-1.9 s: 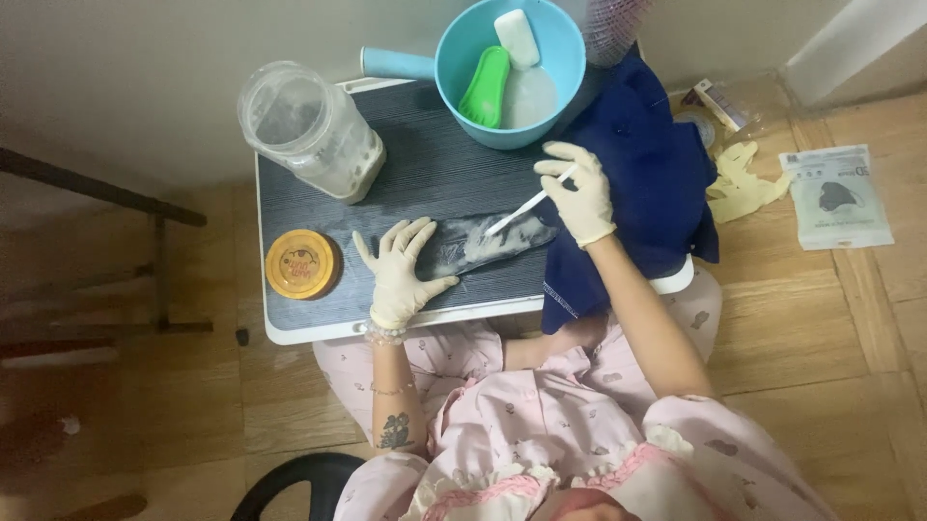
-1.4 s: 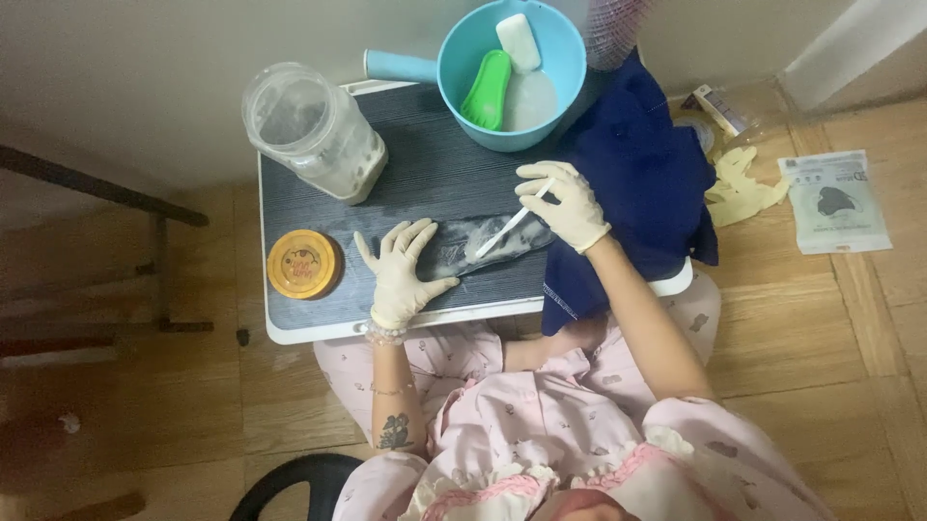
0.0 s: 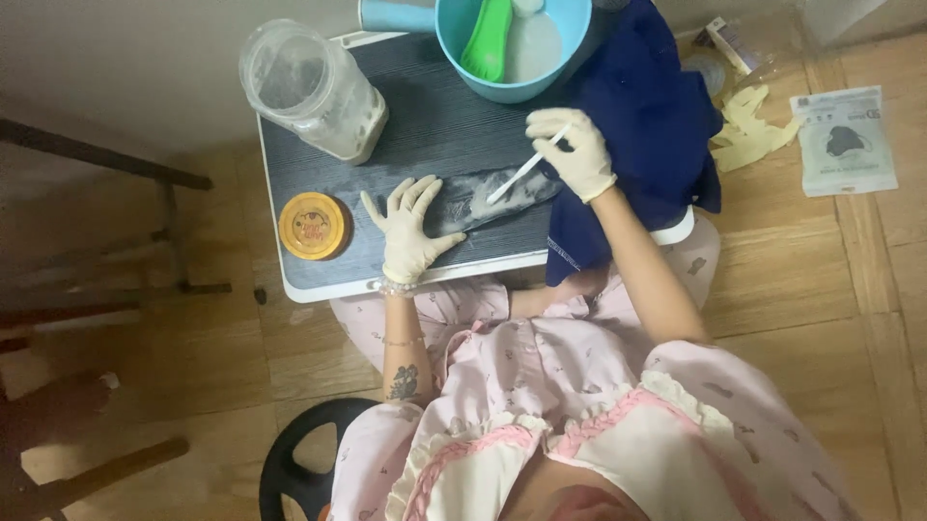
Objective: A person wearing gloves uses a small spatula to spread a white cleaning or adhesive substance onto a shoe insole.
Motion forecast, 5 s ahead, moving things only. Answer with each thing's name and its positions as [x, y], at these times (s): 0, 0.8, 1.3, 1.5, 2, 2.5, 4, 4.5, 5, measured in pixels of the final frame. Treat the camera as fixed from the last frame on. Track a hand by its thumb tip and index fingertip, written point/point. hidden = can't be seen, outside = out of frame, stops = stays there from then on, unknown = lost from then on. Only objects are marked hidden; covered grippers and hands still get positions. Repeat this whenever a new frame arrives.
white toothbrush-like applicator: [529, 164] [523, 162] [526, 151] [528, 151] [525, 156] [521, 162] [522, 160] [525, 155] [538, 143]
right hand: [533, 143]/[529, 134] [528, 144]/[527, 124] [533, 135]/[536, 129] [536, 136]/[540, 137] [533, 137]/[537, 140] [530, 145]/[526, 138] [528, 144]/[524, 133] [533, 136]/[530, 126] [546, 121]/[540, 113]

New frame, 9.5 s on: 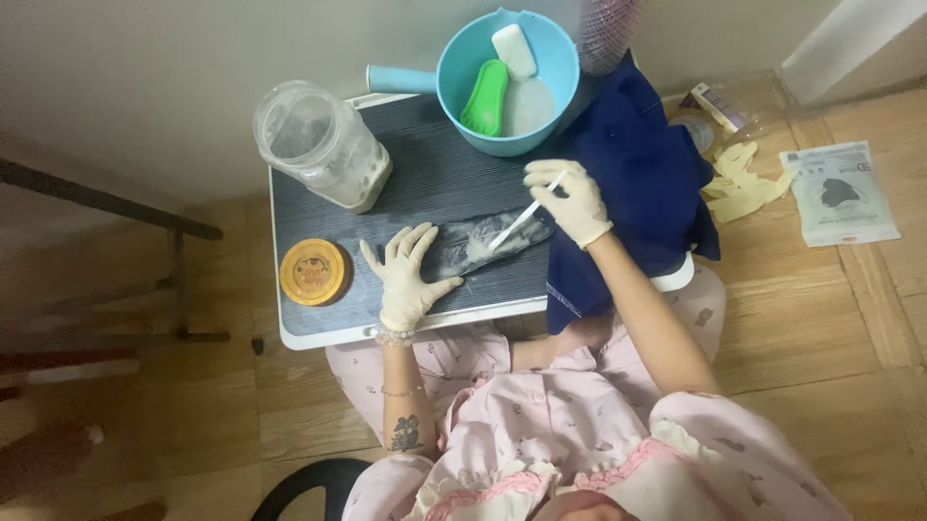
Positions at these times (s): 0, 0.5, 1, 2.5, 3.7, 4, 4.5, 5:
white toothbrush-like applicator: [529, 210] [526, 211] [535, 201] [528, 194] [543, 181] [539, 184] [528, 191] [526, 190]
left hand: [465, 284]/[440, 229] [467, 285]/[441, 228] [467, 285]/[440, 227] [464, 267]/[437, 209] [468, 264]/[437, 212] [465, 269]/[436, 212] stops
right hand: [532, 192]/[528, 183] [529, 193]/[527, 184] [542, 182]/[538, 177] [534, 181]/[529, 168] [551, 159]/[544, 152] [547, 161]/[541, 161] [533, 169]/[529, 166] [531, 167]/[524, 156]

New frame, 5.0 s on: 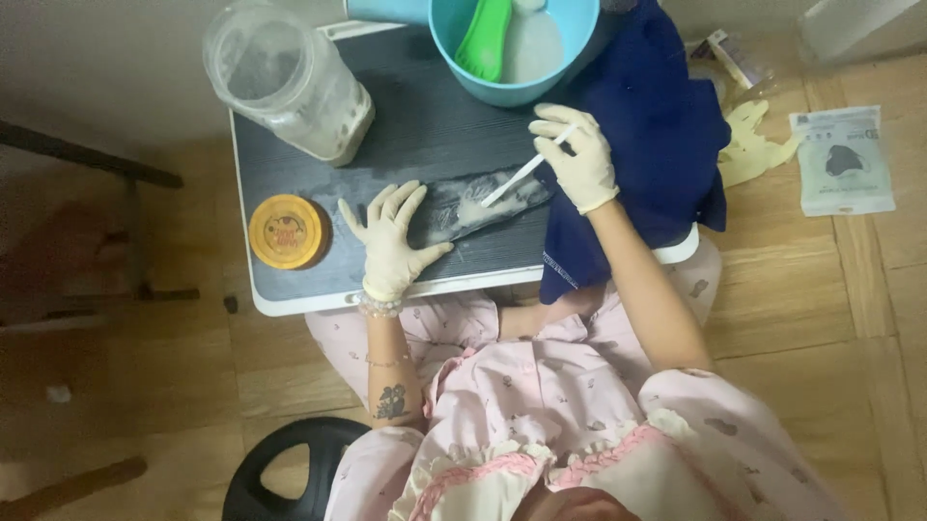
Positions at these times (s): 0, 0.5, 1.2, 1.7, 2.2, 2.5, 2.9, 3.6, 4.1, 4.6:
white toothbrush-like applicator: [530, 165] [544, 154] [544, 154] [528, 168] [529, 163] [526, 163] [526, 164] [528, 165] [544, 152] [526, 166]
right hand: [537, 139]/[531, 127] [557, 127]/[549, 118] [558, 126]/[549, 118] [535, 147]/[529, 137] [537, 141]/[534, 132] [537, 142]/[534, 134] [533, 143]/[531, 134] [536, 146]/[533, 138] [558, 128]/[550, 120] [534, 148]/[531, 138]

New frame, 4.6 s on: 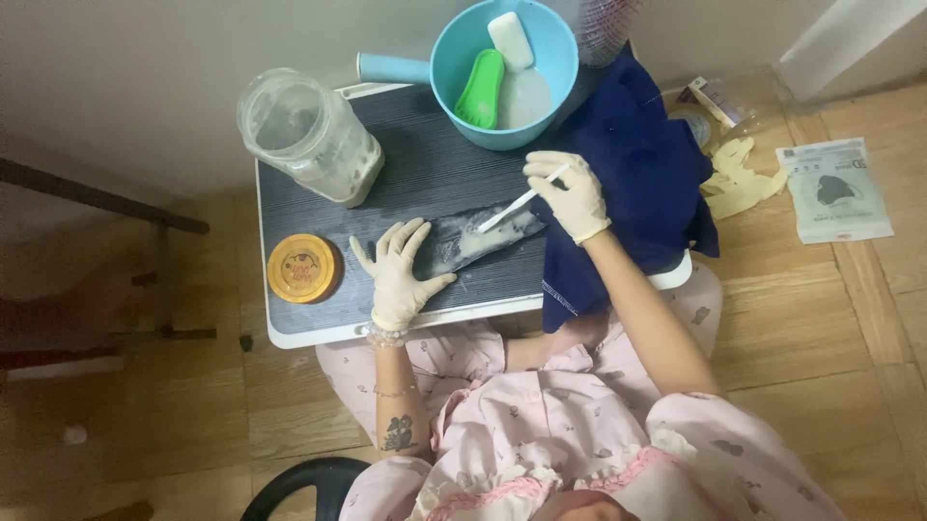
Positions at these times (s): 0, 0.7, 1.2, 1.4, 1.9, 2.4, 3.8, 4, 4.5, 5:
white toothbrush-like applicator: [524, 198] [526, 196] [529, 195] [529, 191] [521, 204] [541, 188] [540, 187] [522, 203] [536, 189] [530, 197]
right hand: [531, 182]/[528, 173] [532, 179]/[528, 163] [535, 176]/[531, 167] [536, 173]/[532, 161] [527, 186]/[523, 178] [552, 164]/[542, 156] [549, 166]/[542, 158] [526, 188]/[524, 180] [546, 166]/[538, 162] [534, 177]/[530, 171]

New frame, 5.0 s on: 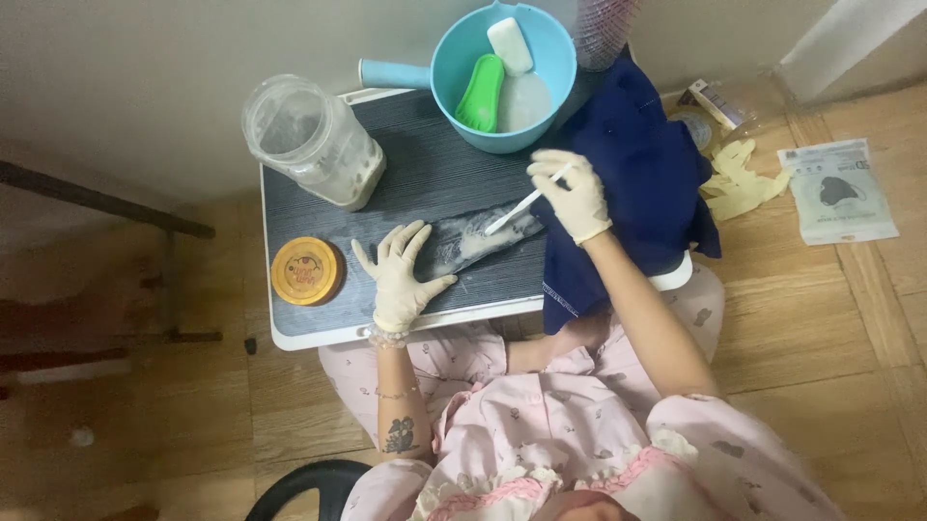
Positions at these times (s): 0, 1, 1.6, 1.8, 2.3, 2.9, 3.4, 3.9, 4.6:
right hand: [534, 178]/[530, 173] [550, 167]/[542, 161] [532, 180]/[528, 174] [545, 172]/[539, 164] [534, 180]/[530, 175] [529, 182]/[527, 181] [551, 164]/[542, 161] [530, 185]/[526, 180] [530, 183]/[527, 176]

